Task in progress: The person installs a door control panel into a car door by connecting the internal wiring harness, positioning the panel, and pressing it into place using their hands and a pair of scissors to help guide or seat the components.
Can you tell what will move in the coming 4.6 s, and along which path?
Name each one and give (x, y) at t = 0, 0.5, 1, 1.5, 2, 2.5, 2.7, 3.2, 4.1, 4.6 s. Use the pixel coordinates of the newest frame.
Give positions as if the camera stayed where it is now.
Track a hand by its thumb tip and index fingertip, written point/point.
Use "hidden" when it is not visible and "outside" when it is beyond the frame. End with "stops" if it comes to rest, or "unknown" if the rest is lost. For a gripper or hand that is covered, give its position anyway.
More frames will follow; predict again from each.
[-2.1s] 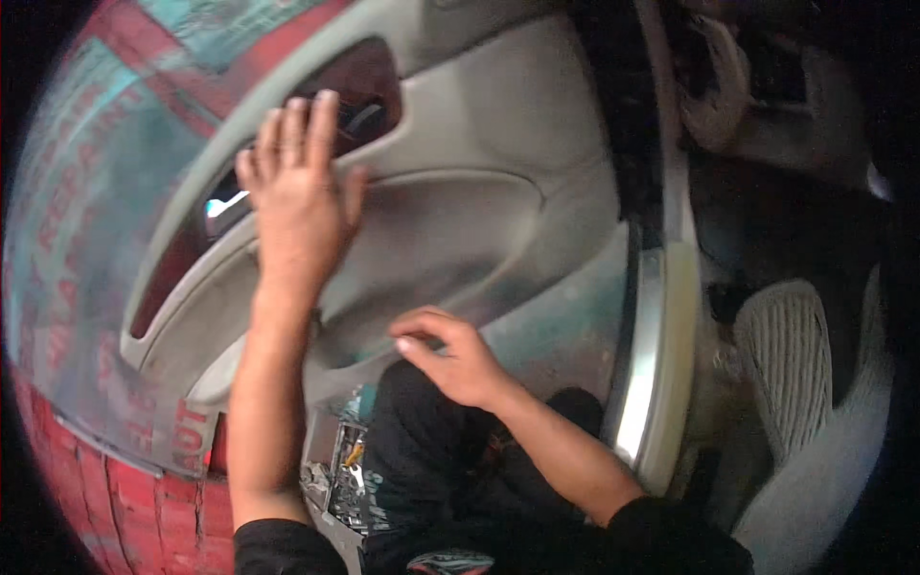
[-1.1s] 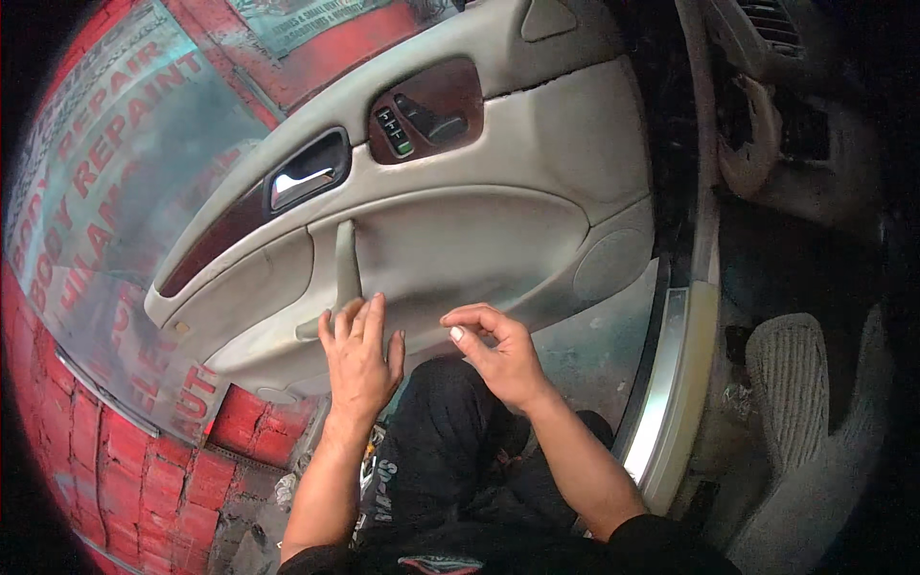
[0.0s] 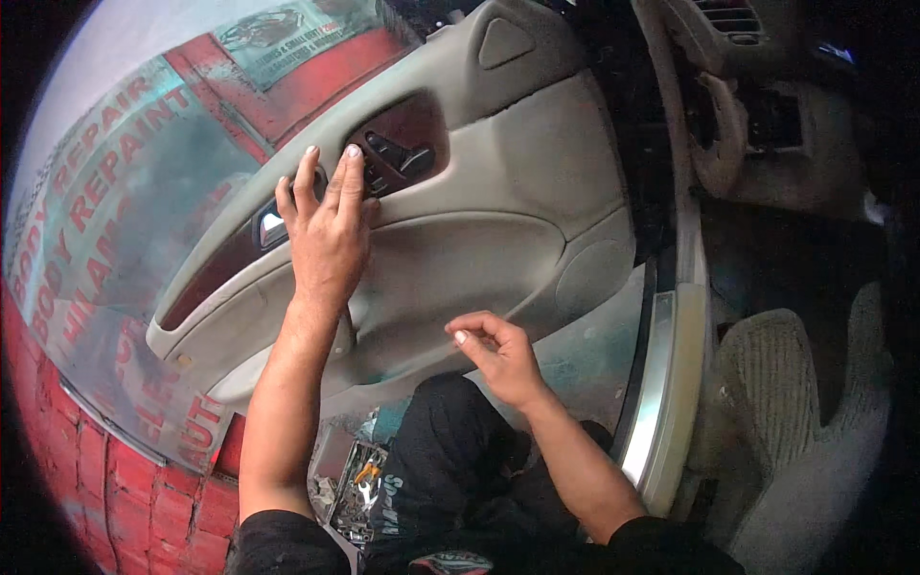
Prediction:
left hand: (366, 202)/(359, 147) (361, 193)/(355, 134) (332, 239)/(334, 189) (355, 225)/(375, 171) (367, 215)/(390, 170) (387, 261)/(383, 237) (416, 194)/(404, 181) (422, 169)/(405, 162) (415, 184)/(405, 173) (306, 358)/(290, 340)
right hand: (459, 338)/(452, 328) (471, 326)/(464, 317) (469, 328)/(463, 321) (466, 330)/(460, 323) (461, 331)/(454, 325) (460, 336)/(454, 331) (459, 335)/(453, 330) (462, 331)/(457, 322) (469, 327)/(464, 320) (454, 344)/(461, 308)

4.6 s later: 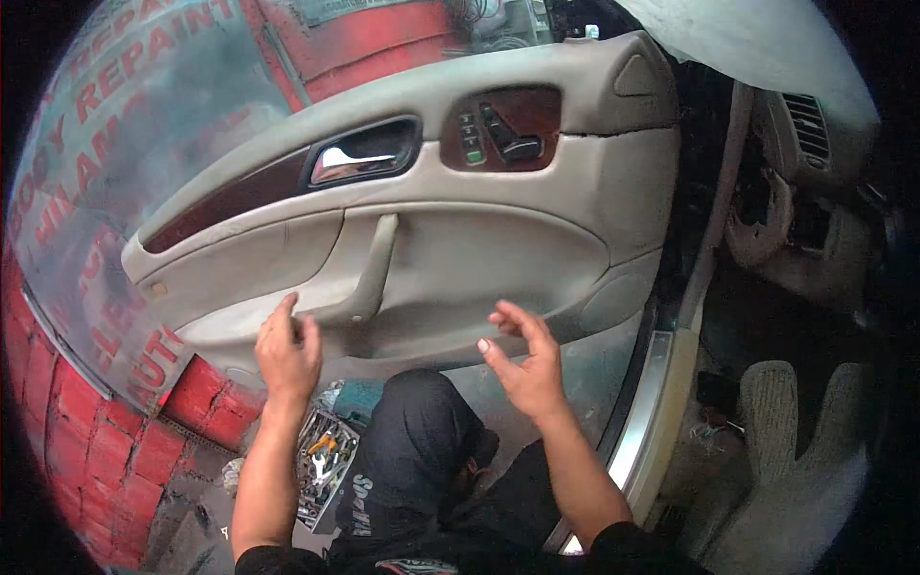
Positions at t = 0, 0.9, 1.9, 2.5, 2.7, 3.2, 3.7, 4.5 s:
left hand: (309, 318)/(296, 295) (430, 192)/(462, 162) (464, 175)/(464, 168) (454, 180)/(452, 171) (464, 179)/(460, 174) (454, 172)/(441, 153) (472, 123)/(481, 84) (378, 178)/(366, 148)
right hand: (487, 338)/(501, 303) (544, 189)/(532, 141) (526, 173)/(530, 160) (529, 165)/(520, 172) (515, 158)/(506, 168) (536, 167)/(530, 143) (527, 169)/(521, 145) (531, 174)/(525, 142)

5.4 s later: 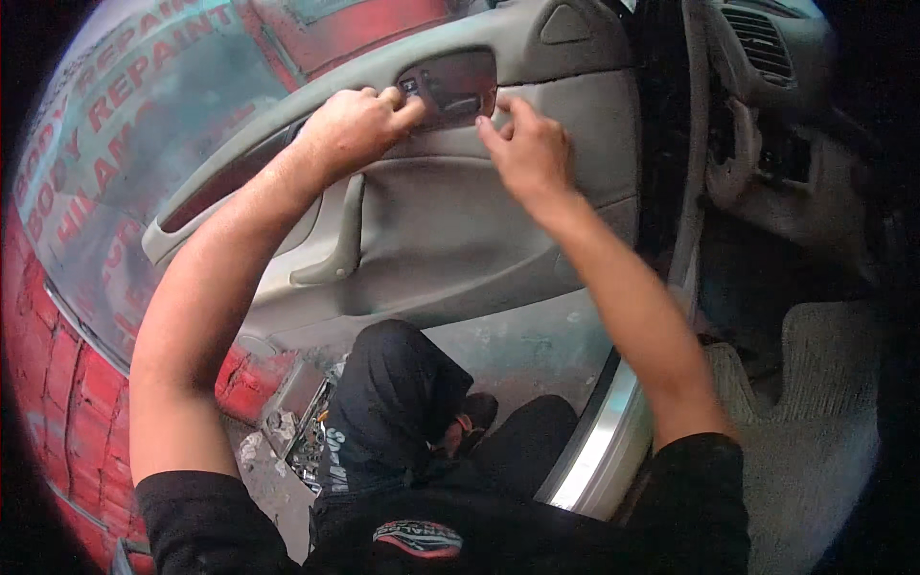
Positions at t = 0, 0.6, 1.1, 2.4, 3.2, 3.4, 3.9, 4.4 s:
left hand: (395, 130)/(407, 103) (395, 138)/(406, 118) (412, 139)/(415, 128) (393, 150)/(398, 121) (382, 134)/(376, 117) (387, 120)/(372, 119) (394, 116)/(379, 111) (422, 82)/(410, 68)
right hand: (476, 127)/(498, 110) (479, 125)/(480, 118) (473, 142)/(489, 118) (484, 136)/(474, 109) (477, 144)/(466, 115) (477, 124)/(464, 103) (470, 110)/(466, 97) (476, 112)/(467, 94)

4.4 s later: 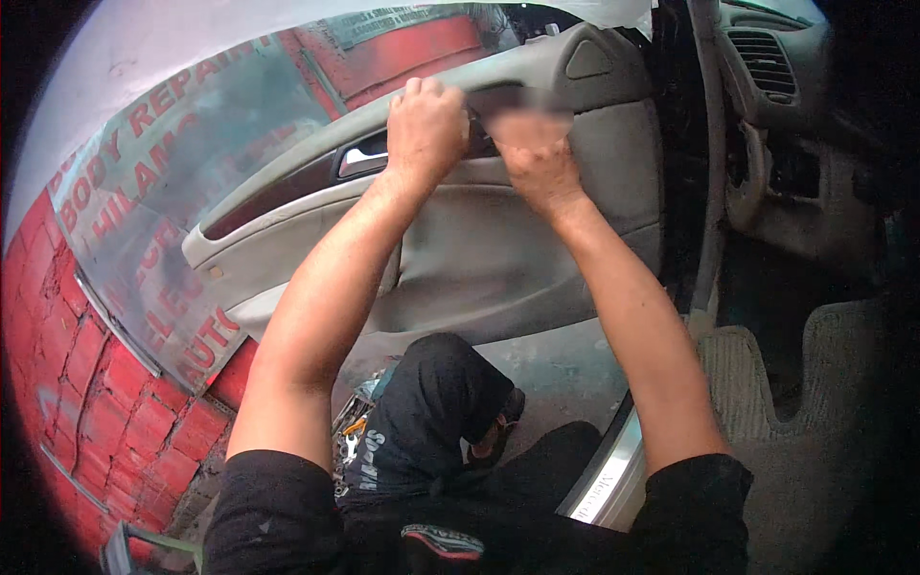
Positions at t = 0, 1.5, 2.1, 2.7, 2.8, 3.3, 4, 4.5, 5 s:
left hand: (461, 115)/(450, 101) (436, 148)/(422, 150) (435, 148)/(423, 148) (452, 136)/(429, 107) (455, 131)/(432, 103) (437, 129)/(419, 112) (442, 155)/(422, 141) (452, 160)/(429, 127) (444, 161)/(446, 135)
right hand: (509, 143)/(501, 126) (496, 140)/(496, 133) (497, 149)/(498, 136) (498, 146)/(498, 140) (499, 145)/(499, 140) (515, 126)/(511, 114) (500, 140)/(499, 134) (501, 138)/(500, 128) (494, 162)/(515, 147)

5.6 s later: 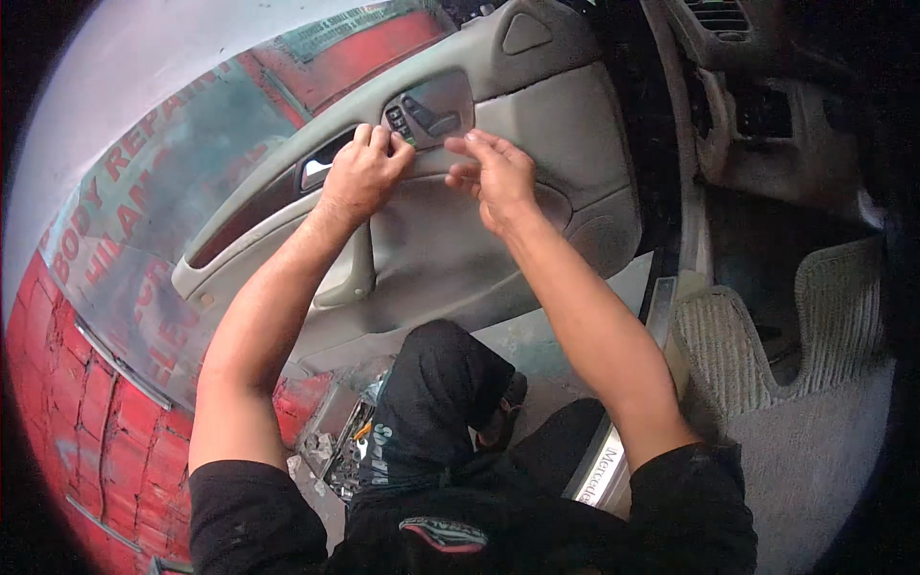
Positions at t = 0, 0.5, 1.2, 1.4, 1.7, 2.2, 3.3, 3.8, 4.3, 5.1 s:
loose black seat-control switch module with wood-trim face: hidden hidden (743, 337) (739, 327) (747, 317) (684, 347) hidden hidden hidden hidden
left hand: (392, 161)/(396, 143) (359, 346)/(353, 320) (363, 404)/(348, 394) (364, 411)/(345, 404) (378, 400)/(368, 387) (422, 389)/(415, 388) (439, 381)/(427, 383) (441, 382)/(426, 382) (438, 385)/(425, 383) (441, 389)/(440, 376)
right hand: (471, 137)/(466, 135) (461, 239)/(469, 222) (718, 344)/(771, 339) (715, 329)/(767, 329) (757, 330)/(749, 321) (716, 492)/(695, 281) unknown

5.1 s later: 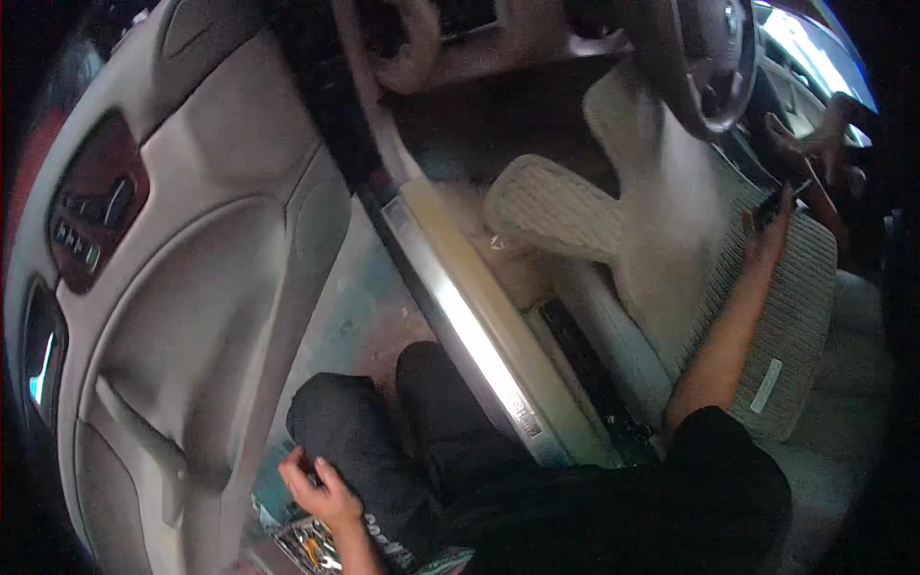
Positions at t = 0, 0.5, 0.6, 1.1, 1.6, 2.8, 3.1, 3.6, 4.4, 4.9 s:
left hand: (318, 455)/(303, 448) (322, 465)/(304, 456) (321, 463)/(304, 454) (333, 465)/(313, 455) (317, 487)/(299, 482) (84, 244)/(58, 268) (80, 245)/(61, 261) (77, 243)/(58, 261) (82, 242)/(59, 260) (79, 248)/(59, 268)
right hand: (787, 195)/(779, 195) (788, 189)/(783, 187) (795, 195)/(792, 192) (770, 171)/(758, 154) (289, 332)/(265, 271) (217, 303)/(199, 252) (210, 308)/(194, 266) (152, 269)/(162, 196) (160, 264)/(163, 190) (163, 244)/(157, 179)

